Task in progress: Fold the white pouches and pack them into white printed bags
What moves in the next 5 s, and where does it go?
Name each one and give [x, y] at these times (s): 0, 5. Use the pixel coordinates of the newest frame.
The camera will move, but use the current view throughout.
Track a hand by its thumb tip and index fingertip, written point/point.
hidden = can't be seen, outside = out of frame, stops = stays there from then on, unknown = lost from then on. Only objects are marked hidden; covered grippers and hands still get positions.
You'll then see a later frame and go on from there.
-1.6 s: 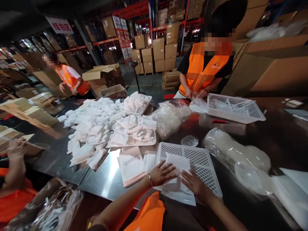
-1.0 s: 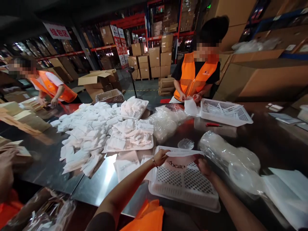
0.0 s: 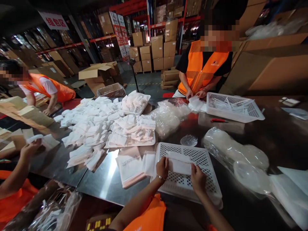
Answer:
white printed pouch: [180, 164] [154, 163]
left hand: [165, 158]/[167, 163] [163, 172]/[165, 168]
right hand: [192, 164]/[190, 170] [228, 167]/[230, 171]

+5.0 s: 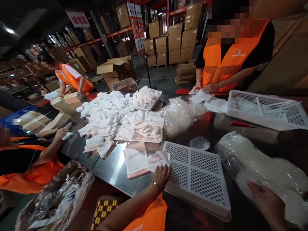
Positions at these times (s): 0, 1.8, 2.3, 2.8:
round translucent pad: [250, 184] [194, 170] [160, 155] [139, 155]
left hand: [167, 171]/[170, 168] [136, 156]/[138, 155] [135, 161]/[138, 160] [126, 157]/[131, 152]
right hand: [246, 180]/[248, 185] [195, 177]/[194, 168] [157, 161]/[159, 158] [141, 152]/[144, 154]

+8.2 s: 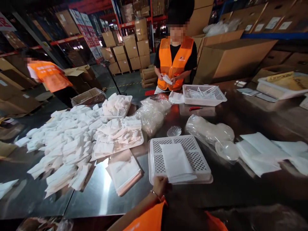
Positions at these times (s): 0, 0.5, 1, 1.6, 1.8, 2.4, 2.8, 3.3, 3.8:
white printed pouch: [177, 162] [177, 162] [173, 168] [174, 158] [174, 156] [172, 152] [172, 155] stops
left hand: [169, 175]/[169, 185] [157, 163]/[163, 158] [169, 154]/[169, 156] [164, 166]/[169, 166] [166, 167]/[170, 166] [160, 150]/[163, 154] [159, 152]/[162, 155] [158, 153]/[161, 155] [158, 150]/[160, 146]

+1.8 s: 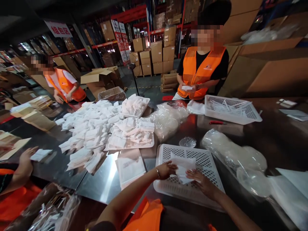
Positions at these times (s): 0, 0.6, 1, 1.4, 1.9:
left hand: [172, 177]/[177, 178] [169, 159]/[171, 163] [168, 161]/[171, 164] [167, 161]/[169, 164] [167, 158]/[170, 154]
right hand: [190, 182]/[185, 179] [194, 163]/[193, 167] [197, 166]/[194, 164] [194, 164]/[194, 164] [195, 164]/[199, 161]

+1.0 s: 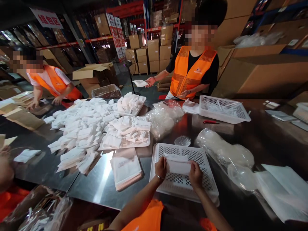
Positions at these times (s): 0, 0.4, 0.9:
left hand: [163, 159]/[166, 162] [162, 159]/[165, 162] [163, 156]/[166, 152]

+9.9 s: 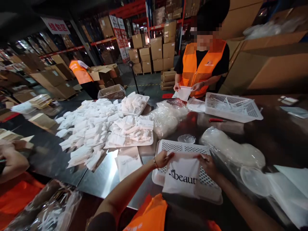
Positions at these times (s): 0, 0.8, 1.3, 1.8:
white printed pouch: [183, 174] [179, 162] [179, 157] [179, 160]
right hand: [196, 158]/[194, 163] [187, 162]/[187, 167] [191, 158]/[188, 162] [190, 158]/[190, 164]

